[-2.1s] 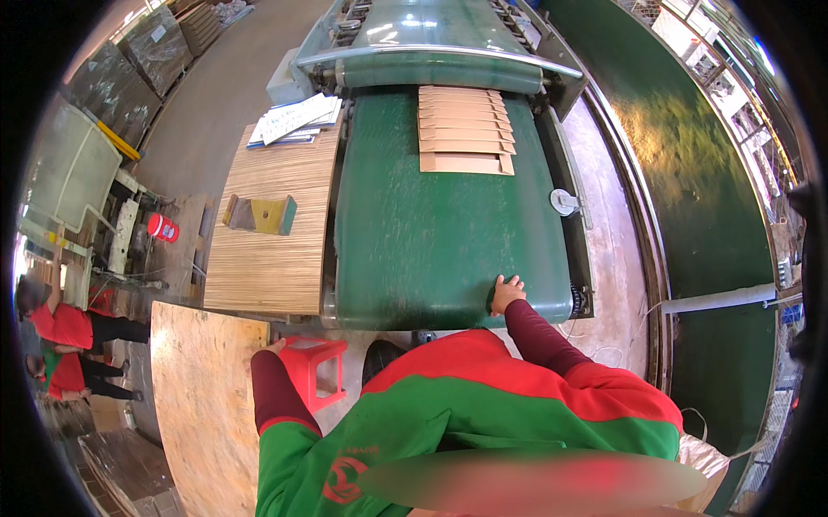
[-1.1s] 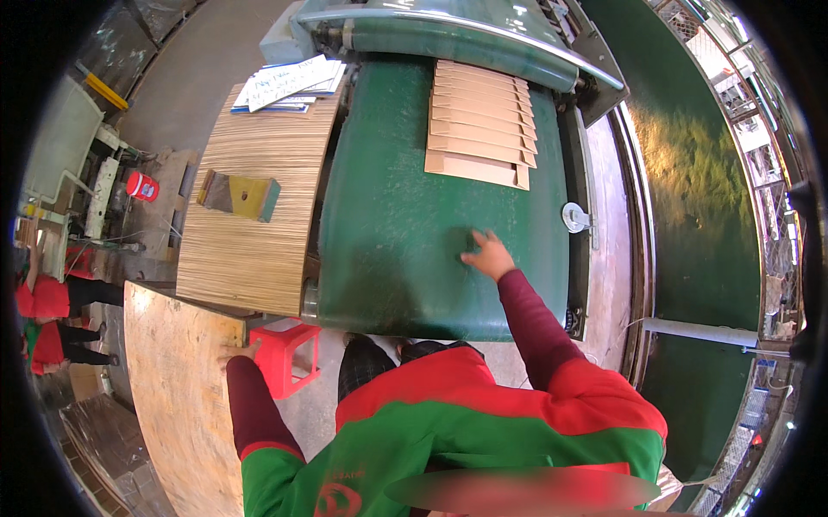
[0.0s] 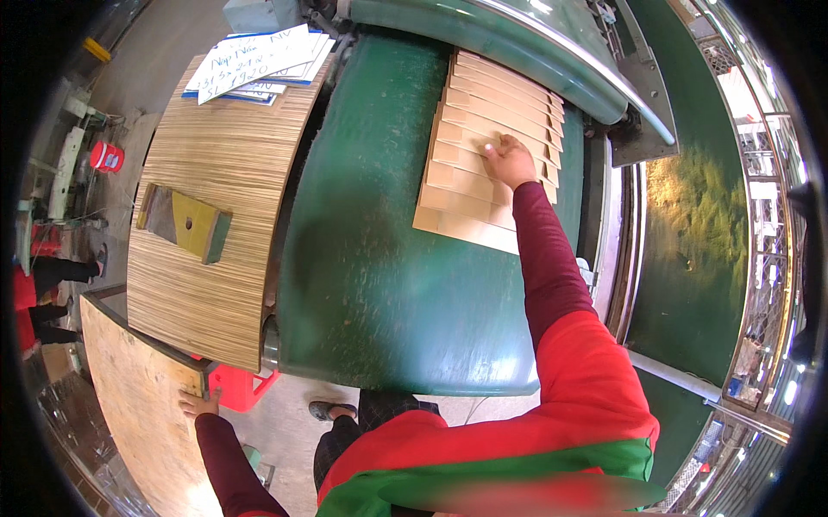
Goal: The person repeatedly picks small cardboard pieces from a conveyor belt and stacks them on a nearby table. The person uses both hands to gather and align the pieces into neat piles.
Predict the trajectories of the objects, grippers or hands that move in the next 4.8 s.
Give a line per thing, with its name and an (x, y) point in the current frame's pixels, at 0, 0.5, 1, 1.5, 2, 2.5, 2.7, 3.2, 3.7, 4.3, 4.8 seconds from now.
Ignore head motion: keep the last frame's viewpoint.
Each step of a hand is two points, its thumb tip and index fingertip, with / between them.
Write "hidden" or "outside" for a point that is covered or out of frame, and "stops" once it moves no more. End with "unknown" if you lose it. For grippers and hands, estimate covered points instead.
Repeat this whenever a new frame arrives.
bundle of folded cardboard pieces: (489, 158) (489, 158) (489, 158) (475, 192) (433, 254) (364, 376) (367, 388) (427, 272) (401, 322) (105, 457) (139, 421)
left hand: (217, 389)/(175, 388) (213, 394)/(172, 394) (213, 408)/(173, 406) (213, 404)/(174, 405) (336, 408)/(312, 409) (344, 433)/(348, 413) (356, 419)/(365, 397) (430, 215)/(434, 215) (361, 332)/(372, 320) (202, 471)/(203, 458) (210, 488)/(210, 475)
right hand: (486, 146)/(494, 145) (496, 113)/(506, 115) (499, 91)/(519, 88) (501, 96)/(518, 91) (474, 152)/(504, 142) (401, 268)/(443, 247) (420, 250)/(464, 226) (447, 206)/(475, 197) (451, 268)/(467, 199) (122, 431)/(73, 407) (180, 454)/(163, 452)

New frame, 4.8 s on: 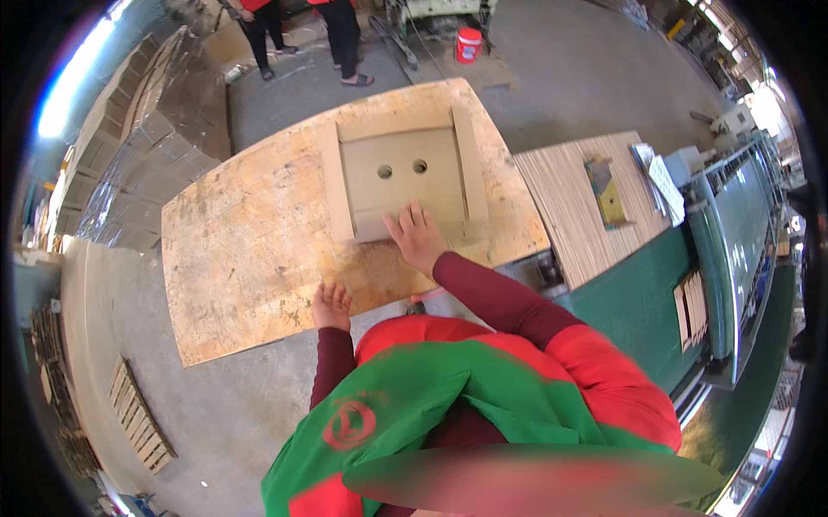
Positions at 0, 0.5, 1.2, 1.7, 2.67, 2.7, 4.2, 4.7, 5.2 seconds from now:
bundle of folded cardboard pieces: (404, 174) (404, 169) (427, 165) (435, 162) (425, 163) stops
left hand: (314, 286)/(320, 280) (302, 179)/(321, 178) (323, 172)/(346, 173) (329, 135)/(361, 141) (397, 277)/(400, 281) (405, 274)/(407, 277) (495, 261)/(474, 212) unknown
right hand: (399, 238)/(391, 214) (531, 169)/(532, 165) (502, 202)/(475, 207) (542, 167)/(504, 166) (518, 302)/(522, 300) (516, 302)/(519, 299) (588, 391)/(607, 407) unknown

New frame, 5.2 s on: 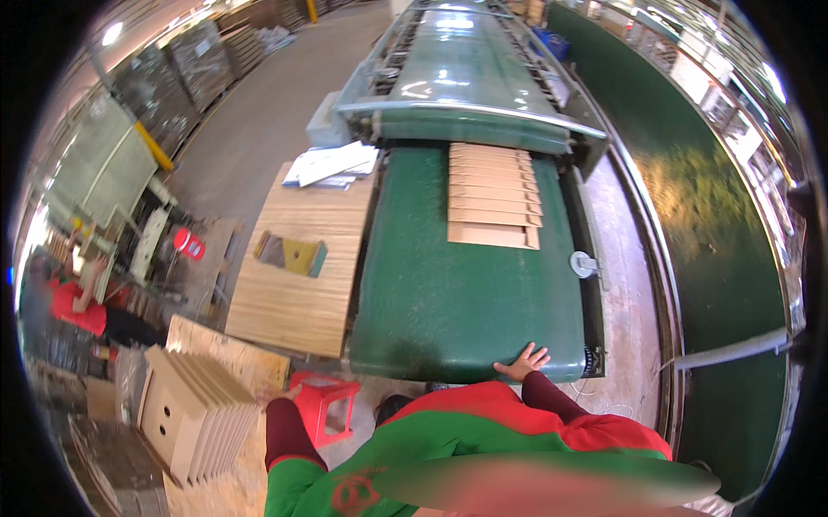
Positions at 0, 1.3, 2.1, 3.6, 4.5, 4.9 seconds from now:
bundle of folded cardboard pieces: (493, 196) (493, 196) (493, 196) (492, 226) (430, 337) (424, 339)
left hand: (302, 388)/(260, 381) (297, 409)/(254, 395) (294, 419)/(251, 402) (301, 433)/(255, 412) (400, 429)/(409, 431) (415, 407)/(430, 400)

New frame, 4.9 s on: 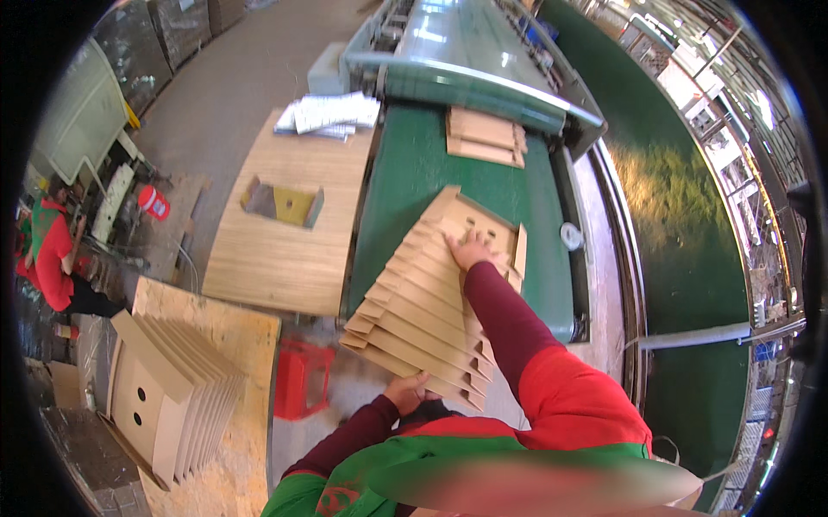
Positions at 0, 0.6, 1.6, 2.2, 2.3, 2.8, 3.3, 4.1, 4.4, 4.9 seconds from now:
bundle of folded cardboard pieces: (437, 295) (475, 218) (476, 244) (329, 234) (208, 255) (106, 398) (149, 356) (140, 377) (165, 372) (173, 377)
left hand: (423, 369)/(435, 361) (482, 207)/(488, 220) (389, 308)/(386, 304) (179, 507)/(177, 498) (156, 488)/(158, 479) (160, 432)/(162, 428) (181, 421)/(180, 413) (134, 382)/(102, 372) (170, 370)/(136, 359) (179, 381)/(145, 369)
right hand: (448, 237)/(474, 231) (484, 173)/(494, 180) (495, 233)/(502, 211) (419, 255)/(389, 240) (307, 292)/(287, 269) (144, 404)/(145, 387) (168, 396)/(179, 376) (181, 404)/(201, 385) (196, 420)/(209, 409) (283, 222)/(289, 183)

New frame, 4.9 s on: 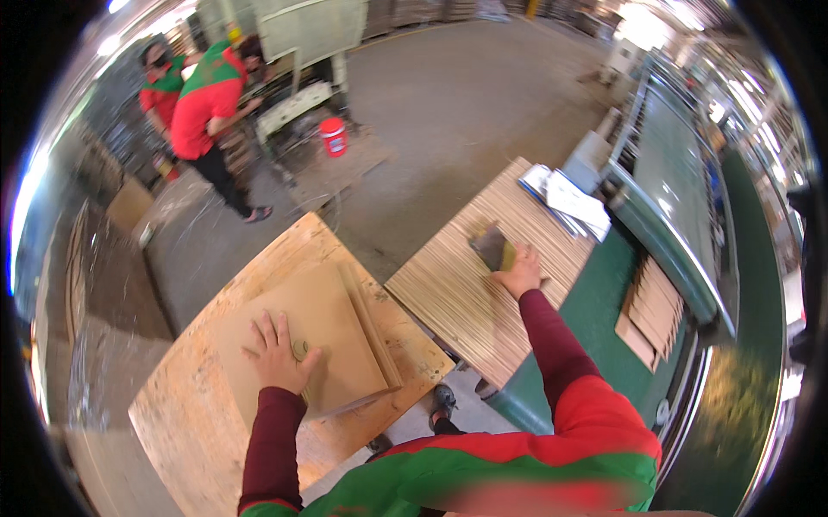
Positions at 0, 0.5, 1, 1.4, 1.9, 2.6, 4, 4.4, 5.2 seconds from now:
yellow and green metal weight: (502, 256) (504, 269) (506, 367) (324, 339) (281, 332) (307, 338) stops
small red strip: hidden hidden hidden hidden hidden hidden hidden (407, 475) (491, 413)
left hand: (316, 353)/(280, 315) (322, 350)/(282, 314) (331, 342)/(292, 307) (333, 337)/(293, 302) (257, 326)/(241, 307) (206, 370)/(192, 355) (299, 503)/(262, 473) (394, 481)/(399, 468) (481, 420)/(477, 409)
right hand: (495, 275)/(520, 246) (497, 294)/(521, 251) (507, 359)/(504, 356) (334, 372)/(312, 272) (315, 361)/(264, 298) (332, 366)/(292, 319) (354, 426)/(351, 416) (416, 459)/(418, 450) (602, 389)/(618, 372)

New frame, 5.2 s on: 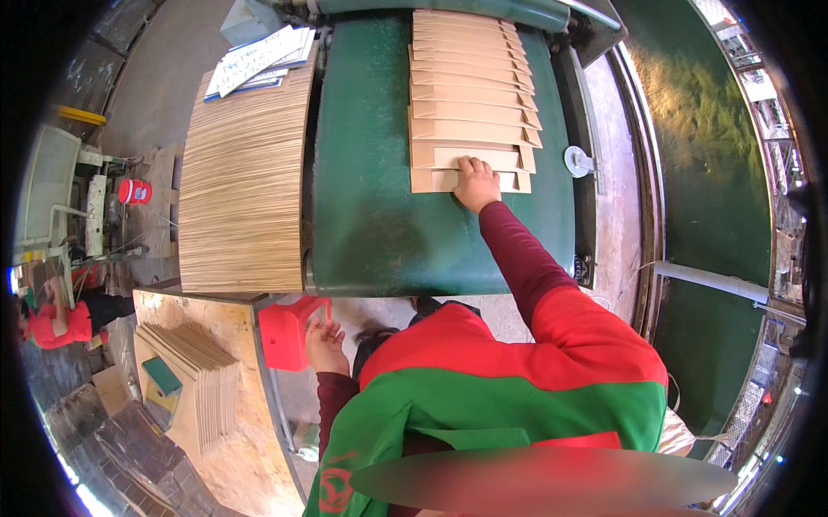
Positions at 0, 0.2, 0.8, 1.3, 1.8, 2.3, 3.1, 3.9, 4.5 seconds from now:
bundle of folded cardboard pieces: (472, 114) (472, 114) (472, 114) (472, 114) (472, 114) (463, 146) (417, 252) (445, 178) (447, 187)
left hand: (318, 328)/(315, 317) (310, 328)/(307, 320) (327, 317)/(323, 310) (333, 313)/(331, 307) (350, 297)/(348, 292) (370, 308)/(370, 303) (402, 337)/(403, 328) (428, 149)/(440, 164) (400, 156)/(430, 166)
right hand: (458, 187)/(466, 155) (457, 162)/(477, 130) (457, 130)/(466, 120) (450, 85)/(466, 68) (462, 67)/(471, 66) (460, 72)/(474, 64) (431, 163)/(457, 151) (453, 95)/(472, 100) (450, 152)/(464, 105)

